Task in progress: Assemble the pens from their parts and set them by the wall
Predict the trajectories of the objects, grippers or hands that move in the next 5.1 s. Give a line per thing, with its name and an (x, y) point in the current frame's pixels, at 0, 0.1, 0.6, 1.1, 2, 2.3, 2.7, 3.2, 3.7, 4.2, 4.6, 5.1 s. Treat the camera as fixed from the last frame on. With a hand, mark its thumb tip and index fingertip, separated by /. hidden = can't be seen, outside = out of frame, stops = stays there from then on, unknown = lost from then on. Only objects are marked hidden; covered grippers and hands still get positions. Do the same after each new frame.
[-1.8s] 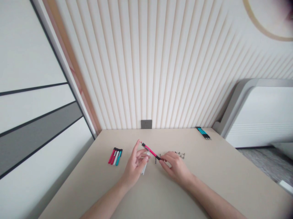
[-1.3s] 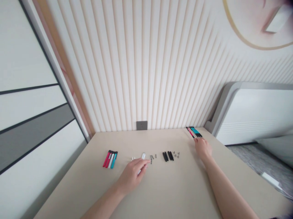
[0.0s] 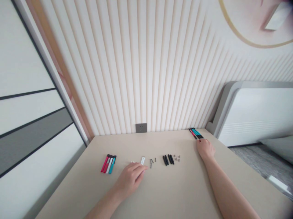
teal pen barrel: (112, 165) (112, 165) (112, 165) (112, 165) (122, 160) (122, 158) (125, 155) (137, 159) (139, 160) (145, 162) (144, 163) (144, 168)
small white clicker piece: hidden hidden hidden hidden hidden hidden (140, 162) (146, 162) hidden hidden hidden hidden
left hand: (144, 171)/(149, 170) (144, 171)/(149, 170) (125, 155)/(128, 152) (111, 156)/(111, 159) (120, 161)/(125, 154) (123, 158)/(127, 153) (123, 152)/(121, 149) (132, 157)/(130, 153) (134, 159)/(134, 153) (139, 167)/(144, 163) (137, 166)/(144, 162) (142, 169)/(146, 166)
right hand: (199, 140)/(199, 143) (199, 140)/(199, 143) (199, 140)/(200, 143) (195, 140)/(195, 142) (139, 165)/(136, 164) (135, 164)/(132, 165) (142, 163)/(138, 164) (148, 165)/(145, 160) (150, 163)/(146, 162) (152, 161)/(151, 159) (152, 161)/(150, 157) (149, 169)/(145, 162)

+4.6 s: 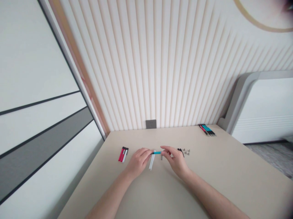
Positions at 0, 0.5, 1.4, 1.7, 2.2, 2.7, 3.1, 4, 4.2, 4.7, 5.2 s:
white ink refill: hidden hidden hidden (152, 165) (153, 174) (157, 162) (160, 154) (162, 151) stops
left hand: (149, 156)/(155, 153) (154, 159)/(157, 156) (147, 153)/(150, 152) (148, 153)/(150, 152) (148, 154)/(150, 153) (149, 154)/(151, 153) (148, 153)/(150, 152) (149, 153)/(150, 153) (150, 154)/(151, 153) (150, 154)/(152, 154) (147, 152)/(149, 152)
right hand: (163, 152)/(161, 149) (160, 159)/(156, 152) (153, 169)/(151, 170) (153, 174)/(150, 176) (153, 176)/(149, 178) (151, 178)/(151, 181) (161, 157)/(159, 157) (165, 151)/(161, 149) (165, 155)/(157, 150) (167, 152)/(159, 148) (165, 152)/(161, 150)

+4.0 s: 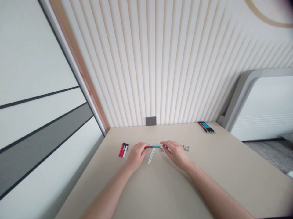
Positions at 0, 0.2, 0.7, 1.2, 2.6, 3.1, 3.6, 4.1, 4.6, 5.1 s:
right hand: (164, 147)/(160, 145) (164, 151)/(157, 146) (166, 148)/(158, 144) (165, 148)/(160, 146) (163, 149)/(162, 151) (164, 147)/(161, 148) (163, 151)/(160, 154) (163, 150)/(159, 147) (165, 148)/(162, 151) (163, 149)/(162, 151)

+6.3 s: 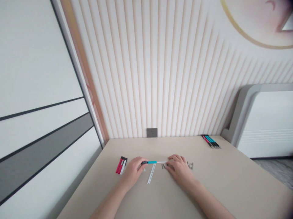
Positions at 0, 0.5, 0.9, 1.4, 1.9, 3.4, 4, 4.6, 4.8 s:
white ink refill: (160, 162) (161, 163) (163, 164) (164, 165) stops
small metal spring: hidden (173, 155) (173, 163) (171, 166) (171, 165) (170, 164) (170, 165) stops
left hand: (146, 165)/(148, 164) (146, 165)/(148, 164) (148, 165)/(150, 165) (148, 165)/(150, 165) (149, 166)/(151, 165) (150, 166)/(152, 165) stops
right hand: (168, 166)/(166, 166) (173, 154)/(173, 156) (175, 162)/(174, 163) (172, 165)/(171, 167) (173, 165)/(172, 166) (182, 161)/(180, 162) (177, 169)/(175, 166) stops

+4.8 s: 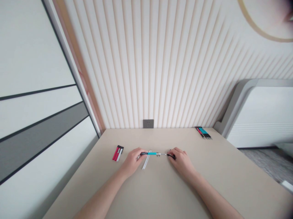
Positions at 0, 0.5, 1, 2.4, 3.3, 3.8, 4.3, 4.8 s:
black pen grip: (171, 156) (170, 151) (169, 149) (163, 153) (162, 158) (162, 157) (162, 158) (165, 156)
right hand: (171, 157)/(168, 156) (172, 148)/(170, 146) (173, 148)/(172, 147) (168, 154)/(167, 150) (165, 156)/(166, 164) (166, 158)/(165, 159) (166, 158)/(165, 162) (168, 153)/(167, 161)

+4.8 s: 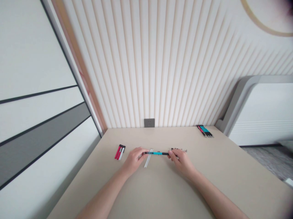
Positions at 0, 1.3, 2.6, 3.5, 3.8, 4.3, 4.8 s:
silver cone pen tip: hidden hidden (173, 147) (171, 148) (169, 152) stops
right hand: (170, 152)/(169, 159) (168, 155)/(166, 155) (175, 147)/(173, 148) (172, 149)/(170, 149) (170, 153)/(168, 151) (169, 152)/(168, 154) (169, 154)/(167, 151)

